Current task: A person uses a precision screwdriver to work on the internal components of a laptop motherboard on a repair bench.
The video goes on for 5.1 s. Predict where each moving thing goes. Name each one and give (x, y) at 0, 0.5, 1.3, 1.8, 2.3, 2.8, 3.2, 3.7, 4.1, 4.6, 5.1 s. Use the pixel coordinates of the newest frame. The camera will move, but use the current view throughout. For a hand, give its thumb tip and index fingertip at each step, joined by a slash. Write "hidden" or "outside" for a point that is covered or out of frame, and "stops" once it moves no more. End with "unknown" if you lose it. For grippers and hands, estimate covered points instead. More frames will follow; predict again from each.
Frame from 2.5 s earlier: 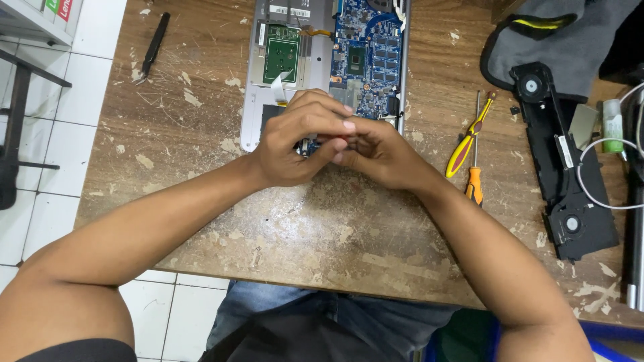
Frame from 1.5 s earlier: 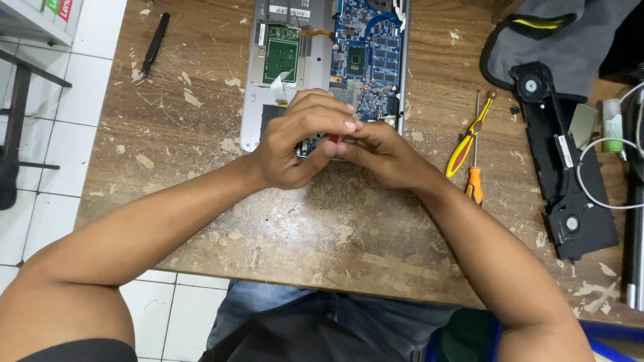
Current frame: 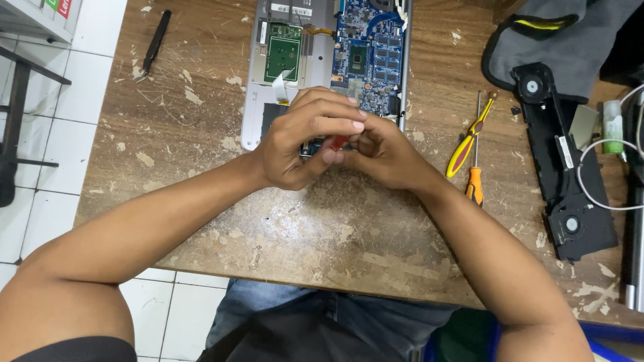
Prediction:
left hand: (336, 157)/(363, 128) (336, 158)/(365, 129) (336, 157)/(366, 129) (334, 158)/(366, 126) (335, 150)/(364, 124) (354, 147)/(356, 128) (346, 141)/(357, 128) (340, 140)/(357, 127) (353, 146)/(356, 127) stops
right hand: (333, 162)/(319, 128) (336, 159)/(322, 132) (337, 155)/(325, 141) (336, 148)/(324, 144) (339, 152)/(325, 143) (337, 150)/(329, 144) (332, 156)/(318, 145) (338, 150)/(323, 145) (333, 152)/(317, 136) (335, 152)/(333, 145) (333, 154)/(317, 144)

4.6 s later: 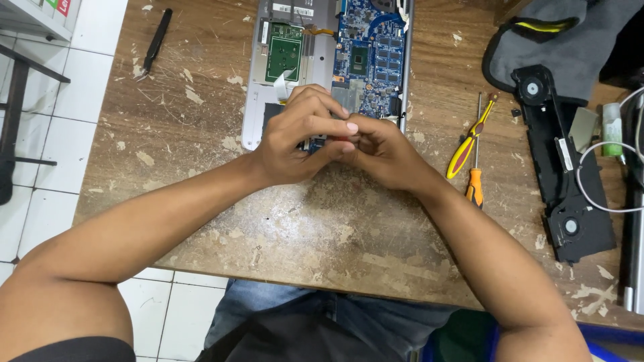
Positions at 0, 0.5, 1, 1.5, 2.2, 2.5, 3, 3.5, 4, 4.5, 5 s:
left hand: (354, 144)/(357, 128) (352, 144)/(357, 129) (339, 142)/(358, 129) (342, 140)/(358, 127) (336, 140)/(360, 123) (332, 145)/(359, 125) (333, 147)/(360, 123) (334, 150)/(363, 125) (332, 153)/(362, 128) stops
right hand: (337, 152)/(334, 145) (334, 154)/(318, 144) (340, 147)/(323, 139) (338, 148)/(320, 140) (335, 156)/(324, 132) (341, 148)/(328, 131) (343, 147)/(328, 128) (340, 148)/(323, 134) stops

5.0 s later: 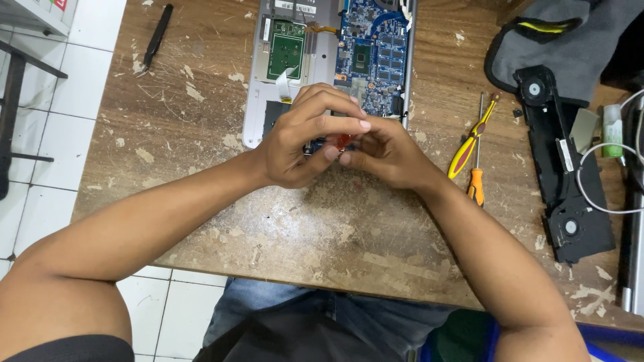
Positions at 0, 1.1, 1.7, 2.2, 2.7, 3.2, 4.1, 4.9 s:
left hand: (337, 155)/(370, 128) (336, 156)/(371, 129) (335, 154)/(369, 128) (335, 154)/(369, 128) (338, 155)/(370, 128) (337, 155)/(369, 129) (336, 153)/(369, 124) (342, 135)/(367, 121)
right hand: (339, 159)/(326, 131) (343, 143)/(324, 138) (342, 152)/(326, 135) (341, 152)/(323, 130) (339, 159)/(326, 127) (340, 155)/(327, 132) (342, 145)/(325, 135) (341, 142)/(323, 137)

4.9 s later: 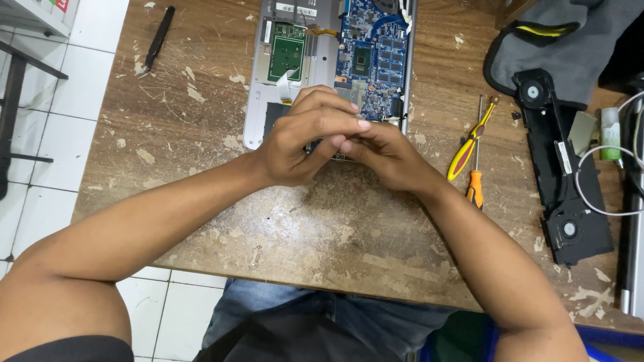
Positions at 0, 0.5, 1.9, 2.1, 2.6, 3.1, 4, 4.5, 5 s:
left hand: (342, 137)/(366, 123) (343, 144)/(365, 124) (354, 148)/(357, 133) (345, 143)/(361, 132) (338, 141)/(361, 132) (344, 146)/(361, 133) (351, 151)/(353, 136) (350, 147)/(353, 136) (347, 147)/(353, 136)
right hand: (341, 144)/(323, 138) (340, 147)/(329, 141) (341, 154)/(337, 151) (343, 151)/(328, 146) (345, 150)/(335, 147) (341, 150)/(330, 144) (338, 155)/(339, 148) (338, 155)/(338, 146) (340, 154)/(336, 151)

